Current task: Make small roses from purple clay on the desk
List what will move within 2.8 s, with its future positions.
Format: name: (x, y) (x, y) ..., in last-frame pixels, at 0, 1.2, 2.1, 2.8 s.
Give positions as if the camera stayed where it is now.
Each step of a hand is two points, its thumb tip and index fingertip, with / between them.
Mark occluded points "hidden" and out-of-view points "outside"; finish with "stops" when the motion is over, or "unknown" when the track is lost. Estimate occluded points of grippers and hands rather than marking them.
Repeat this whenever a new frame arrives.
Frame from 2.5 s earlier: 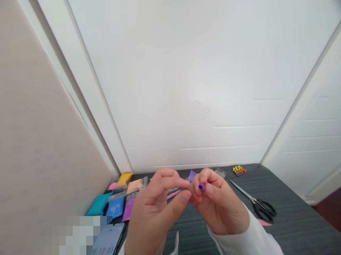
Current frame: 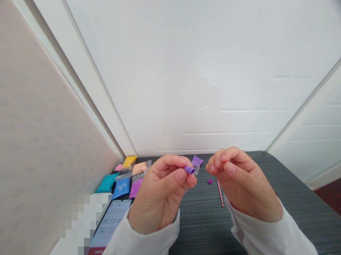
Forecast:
purple clay rose: (190, 170) (174, 168) (180, 164) (185, 174)
flat pink clay knife: (263, 205) (263, 205) (246, 198) (271, 166)
left hand: (188, 172)/(183, 164) (174, 177)/(172, 162) (181, 169)/(178, 165) (183, 178)/(179, 171)
right hand: (225, 165)/(225, 163) (258, 189)/(257, 183) (246, 195)/(244, 189) (257, 164)/(238, 156)

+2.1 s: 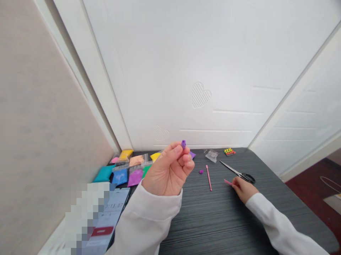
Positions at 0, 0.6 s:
flat pink clay knife: (230, 183) (235, 133)
right hand: (230, 183)/(229, 179) (236, 149)/(224, 143)

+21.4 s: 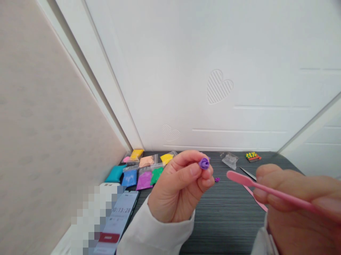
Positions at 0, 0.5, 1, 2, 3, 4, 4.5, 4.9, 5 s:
purple clay rose: (204, 164) (205, 171) (213, 161) (209, 188) (207, 185) (209, 186) stops
thin pink sculpting tool: (285, 197) (308, 185) (329, 173) (231, 203) stops
black-handled scissors: (251, 176) (251, 176) (251, 176) (265, 183) (294, 208) (237, 221) stops
left hand: (209, 167)/(204, 158) (211, 173)/(203, 166) (211, 164)/(209, 160) (202, 183)/(207, 184) (200, 180)/(205, 179) (201, 181)/(206, 181) (202, 183)/(207, 183) stops

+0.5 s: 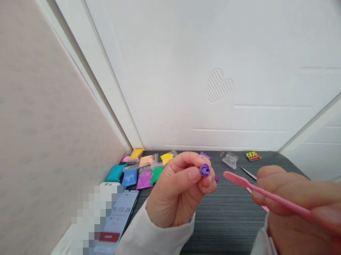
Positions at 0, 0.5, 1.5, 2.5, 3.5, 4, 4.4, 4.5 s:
purple clay rose: (205, 170) (213, 160) (209, 187) (207, 185) (209, 186) stops
thin pink sculpting tool: (309, 184) (331, 173) (231, 203) stops
black-handled scissors: (251, 176) (251, 176) (265, 183) (294, 208) (237, 221) stops
left hand: (211, 172)/(203, 165) (211, 164)/(209, 159) (203, 183)/(207, 184) (200, 179)/(205, 179) (201, 181)/(206, 181) (202, 183)/(208, 182) stops

